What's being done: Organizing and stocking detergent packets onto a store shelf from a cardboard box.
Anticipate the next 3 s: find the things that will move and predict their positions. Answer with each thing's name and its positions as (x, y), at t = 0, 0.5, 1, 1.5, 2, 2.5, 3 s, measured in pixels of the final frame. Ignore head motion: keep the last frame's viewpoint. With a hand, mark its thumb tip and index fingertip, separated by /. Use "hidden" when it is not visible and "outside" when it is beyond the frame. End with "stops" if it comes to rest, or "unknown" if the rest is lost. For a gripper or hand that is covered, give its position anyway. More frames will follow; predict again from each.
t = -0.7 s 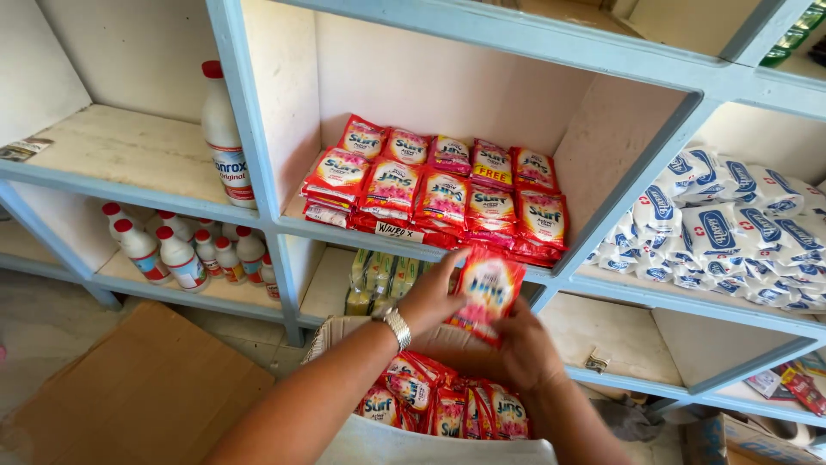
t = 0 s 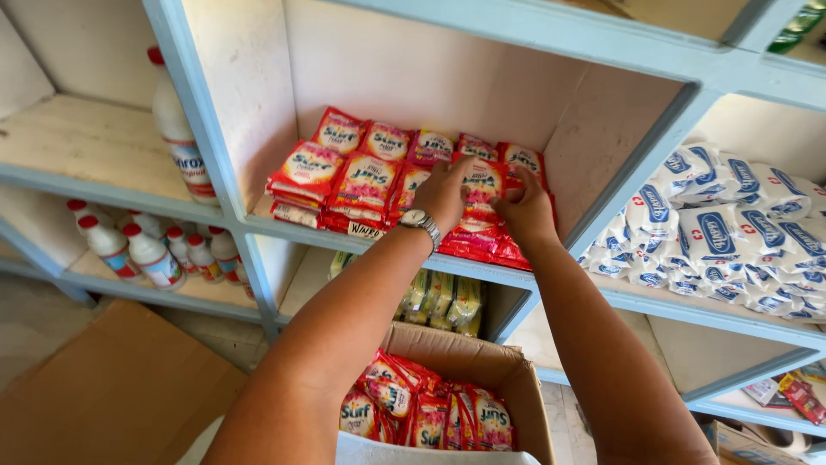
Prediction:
red Surf detergent packet: (480, 187) (481, 207) stops
left hand: (462, 191)/(472, 154) (481, 199)/(486, 192) (493, 215)/(491, 191) (401, 330)/(404, 323) (364, 377)/(375, 368) (361, 375)/(371, 364) (360, 379)/(367, 366)
right hand: (493, 206)/(512, 176) (499, 210)/(498, 200) (497, 214)/(496, 204) (459, 282)/(457, 273) (387, 424)/(392, 393) (399, 415)/(402, 399) (421, 393)/(419, 394)

